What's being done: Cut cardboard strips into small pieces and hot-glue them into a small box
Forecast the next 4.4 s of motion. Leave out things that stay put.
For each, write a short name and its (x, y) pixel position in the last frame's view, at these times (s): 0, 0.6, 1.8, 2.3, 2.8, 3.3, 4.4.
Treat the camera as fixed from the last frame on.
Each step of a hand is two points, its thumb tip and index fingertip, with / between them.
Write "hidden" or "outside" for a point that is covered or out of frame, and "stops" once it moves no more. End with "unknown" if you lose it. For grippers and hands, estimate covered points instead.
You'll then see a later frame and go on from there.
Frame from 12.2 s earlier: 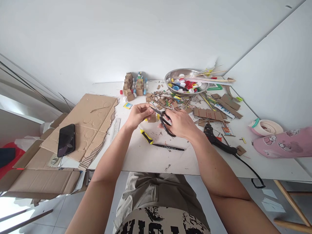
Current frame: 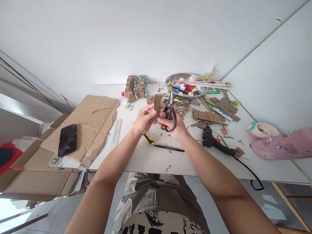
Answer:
black-handled scissors: (170, 111) (190, 104) (170, 111) (168, 112) (169, 112) (179, 107) (162, 119)
plain cardboard strip: (156, 108) (164, 119) (145, 103) (153, 110) (156, 115) (154, 110) (147, 108)
left hand: (160, 110)/(157, 107) (165, 119)/(164, 119) (140, 100)/(140, 103) (156, 102)/(147, 107) (153, 110)/(152, 109) (160, 107)/(156, 105) (155, 100)/(150, 109)
right hand: (153, 120)/(163, 117) (163, 111)/(177, 114) (156, 113)/(166, 117) (158, 114)/(158, 117) (158, 121)/(163, 119) (158, 115)/(170, 114) (151, 116)/(157, 123)

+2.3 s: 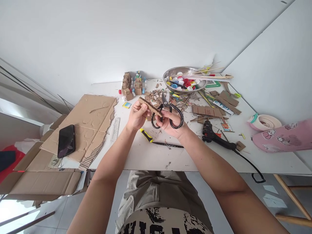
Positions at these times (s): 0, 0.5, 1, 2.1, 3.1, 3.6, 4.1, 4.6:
black-handled scissors: (166, 108) (166, 108) (177, 103) (159, 116) (161, 116) (172, 109) (172, 112) hidden
plain cardboard strip: (150, 107) (153, 112) (151, 106) (144, 105) (143, 105) (143, 104) (144, 105) (149, 108)
cardboard strip with red print: (151, 106) (154, 110) (155, 105) (148, 103) (147, 103) (147, 102) (152, 105) (158, 108)
left hand: (153, 99)/(144, 105) (149, 107)/(149, 106) (157, 104)/(153, 101) (152, 97)/(147, 106) (151, 97)/(147, 104) (151, 96)/(147, 104) (155, 104)/(153, 107) (161, 107)/(157, 109)
right hand: (155, 111)/(156, 114) (156, 118)/(161, 116) (156, 112)/(167, 110) (148, 113)/(155, 120) (145, 112)/(160, 122) (166, 113)/(171, 116) (168, 115)/(172, 114) (159, 110)/(157, 106)

